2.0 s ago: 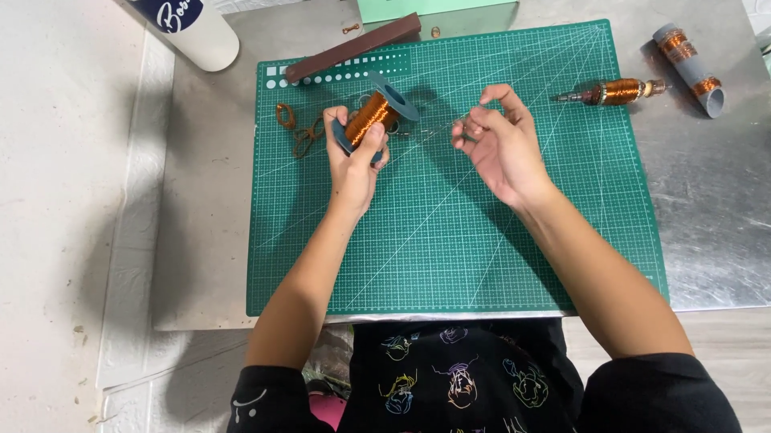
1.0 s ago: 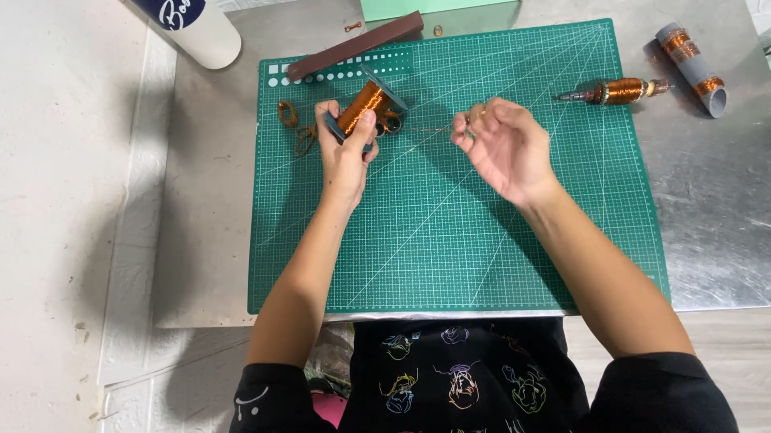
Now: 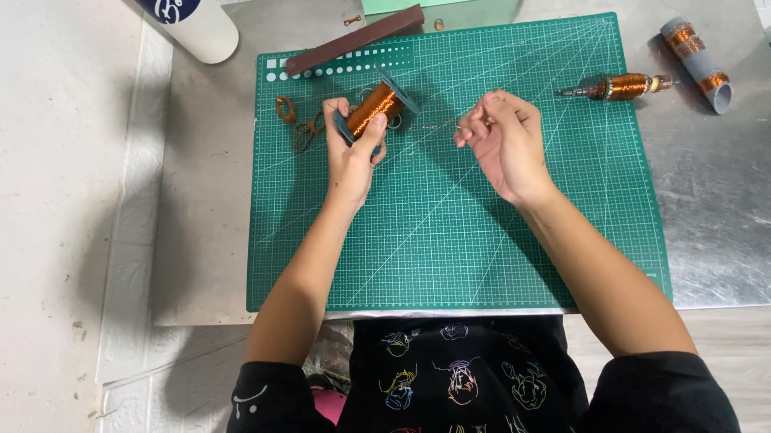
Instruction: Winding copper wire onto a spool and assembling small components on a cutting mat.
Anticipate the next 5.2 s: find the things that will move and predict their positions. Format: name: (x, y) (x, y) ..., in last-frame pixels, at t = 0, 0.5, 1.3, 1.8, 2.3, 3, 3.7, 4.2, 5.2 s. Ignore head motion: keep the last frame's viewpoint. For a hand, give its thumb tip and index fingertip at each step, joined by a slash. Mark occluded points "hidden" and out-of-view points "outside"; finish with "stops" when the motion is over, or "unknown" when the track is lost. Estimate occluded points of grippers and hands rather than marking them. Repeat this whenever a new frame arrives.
blue spool of copper wire: (375, 111) (367, 107) (365, 107) (364, 106) (364, 106) (357, 103) (366, 108) (370, 110) (357, 103)
left hand: (381, 112)/(351, 114) (374, 110)/(343, 111) (373, 109)/(343, 113) (371, 107)/(341, 111) (371, 107)/(341, 112) (364, 105)/(333, 109) (376, 107)/(344, 113) (377, 109)/(350, 114) (362, 103)/(337, 108)
right hand: (486, 99)/(477, 119) (452, 136)/(482, 144) (479, 121)/(509, 142) (466, 132)/(474, 121) (495, 96)/(511, 114) (466, 138)/(467, 99) (457, 136)/(454, 95) (485, 131)/(483, 158) (459, 167)/(430, 139)

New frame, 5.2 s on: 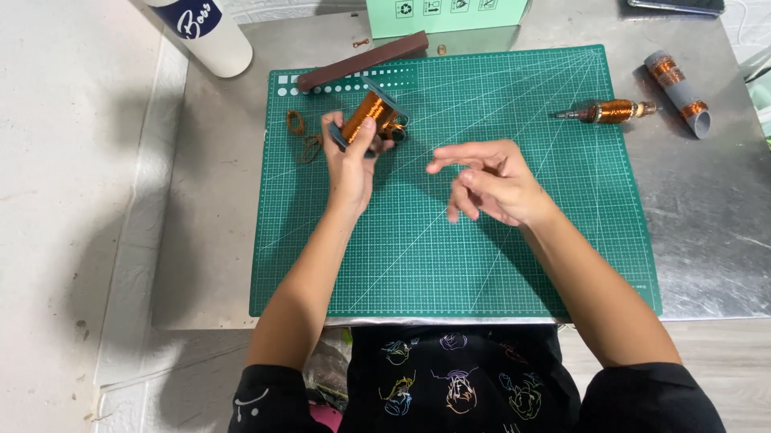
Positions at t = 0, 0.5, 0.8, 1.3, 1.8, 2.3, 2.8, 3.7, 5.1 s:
blue spool of copper wire: (366, 117) (294, 96) (287, 94) (292, 98) (398, 137) (415, 149) (415, 161) (375, 155) (336, 147)
left hand: (371, 117)/(347, 121) (297, 96)/(277, 107) (289, 92)/(265, 105) (287, 98)/(272, 111) (412, 145)/(371, 140) (422, 156)/(390, 144) (426, 178)/(426, 157) (389, 176)/(392, 151) (356, 159)/(355, 132)
right hand: (462, 177)/(436, 150) (435, 168)/(422, 174) (442, 173)/(433, 192) (459, 186)/(454, 188) (430, 167)/(422, 146) (424, 167)/(424, 164) (435, 175)/(440, 177) (437, 188)/(430, 164) (429, 214)/(440, 211)

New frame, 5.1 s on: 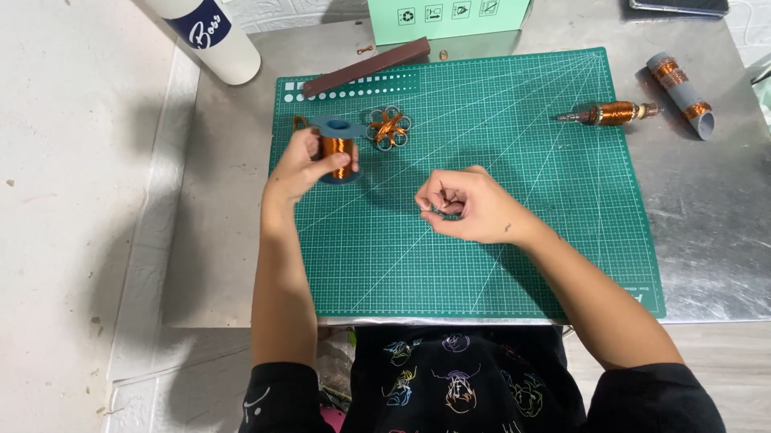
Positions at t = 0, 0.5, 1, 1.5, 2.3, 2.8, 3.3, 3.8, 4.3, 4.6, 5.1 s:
blue spool of copper wire: (339, 152) (276, 133) (214, 137) (265, 128) (405, 158) (416, 166) (422, 179) (432, 183) (436, 164) (406, 133) (420, 186)
left hand: (358, 163)/(358, 137) (293, 128)/(291, 122) (222, 127)/(221, 129) (285, 123)/(277, 121) (415, 173)/(409, 159) (418, 196)/(406, 147) (426, 204)/(433, 165) (426, 200)/(443, 162) (425, 187)/(428, 158) (399, 153)/(384, 139) (406, 178)/(408, 160)
right hand: (429, 216)/(439, 213) (446, 236)/(456, 232) (519, 200)/(550, 183) (511, 193)/(503, 175) (431, 184)/(429, 199) (442, 168)/(450, 189) (454, 163)/(450, 176) (453, 157)/(447, 160) (459, 151)/(455, 151) (435, 177)/(429, 184) (448, 163)/(445, 176)

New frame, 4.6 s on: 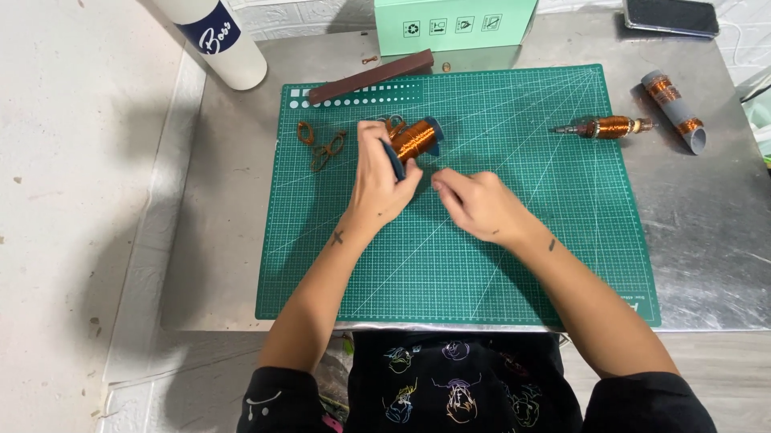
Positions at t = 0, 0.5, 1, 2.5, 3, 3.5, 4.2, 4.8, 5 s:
blue spool of copper wire: (413, 141) (426, 192) (420, 161) (424, 197) (423, 176) (408, 169) (420, 177) (418, 188) (426, 212)
left hand: (406, 161)/(392, 146) (413, 184)/(415, 168) (403, 163)/(399, 150) (414, 190)/(417, 171) (411, 172)/(407, 159) (397, 158)/(395, 149) (409, 172)/(402, 162) (406, 176)/(404, 166) (417, 199)/(423, 192)
right hand: (440, 184)/(434, 192) (453, 171)/(450, 184) (439, 195)/(441, 212) (448, 181)/(444, 193) (439, 194)/(449, 209) (426, 190)/(425, 203) (438, 180)/(441, 189) (439, 182)/(437, 190) (464, 160)/(458, 166)

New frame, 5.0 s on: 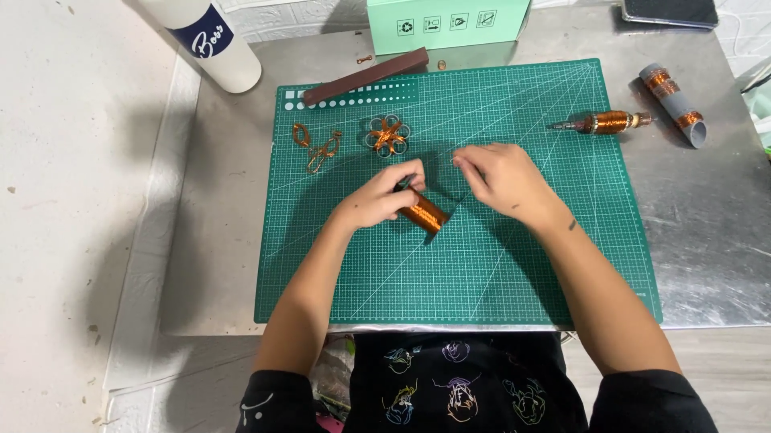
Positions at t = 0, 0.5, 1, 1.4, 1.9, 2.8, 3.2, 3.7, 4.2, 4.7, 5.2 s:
blue spool of copper wire: (424, 213) (396, 154) (416, 212) (406, 161) (408, 199) (400, 177) (420, 203) (398, 158) (430, 209) (407, 160) (412, 189)
left hand: (414, 200)/(421, 193) (383, 144)/(377, 140) (406, 200)/(413, 192) (392, 161)/(382, 152) (399, 190)/(407, 177) (389, 166)/(389, 149) (411, 191)/(410, 178) (379, 150)/(371, 140) (420, 198)/(416, 182) (390, 157)/(380, 145) (402, 179)/(403, 163)
right hand: (461, 160)/(454, 166) (418, 213)/(420, 223) (441, 171)/(452, 186) (418, 207)/(427, 221) (440, 173)/(442, 189) (418, 192)/(425, 208) (442, 162)/(440, 174) (412, 203)/(415, 221) (447, 162)/(456, 180) (415, 208)/(412, 218) (428, 192)/(442, 206)

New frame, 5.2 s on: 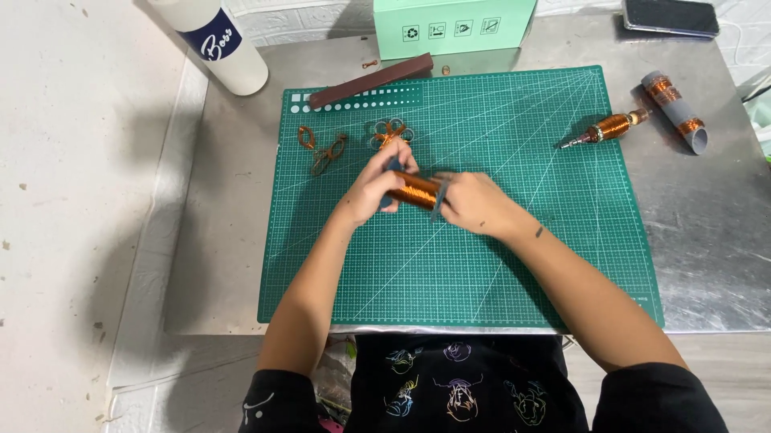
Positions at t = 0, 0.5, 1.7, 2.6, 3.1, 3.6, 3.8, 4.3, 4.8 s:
blue spool of copper wire: (416, 191) (428, 207) (438, 211) (417, 188) (432, 182) (415, 170) (421, 193) (427, 180) (404, 161)
left hand: (406, 181)/(407, 165) (415, 200)/(414, 191) (426, 199)/(427, 194) (407, 176)/(406, 166) (422, 169)/(415, 167) (401, 153)/(401, 154) (414, 176)/(414, 172) (414, 179)/(407, 169) (392, 150)/(389, 146)
right hand: (431, 194)/(445, 208) (455, 170)/(458, 173) (457, 165)/(462, 178) (433, 191)/(432, 205) (455, 171)/(447, 180) (425, 191)/(429, 210) (435, 182)/(438, 192) (455, 176)/(454, 182) (432, 187)/(435, 206)

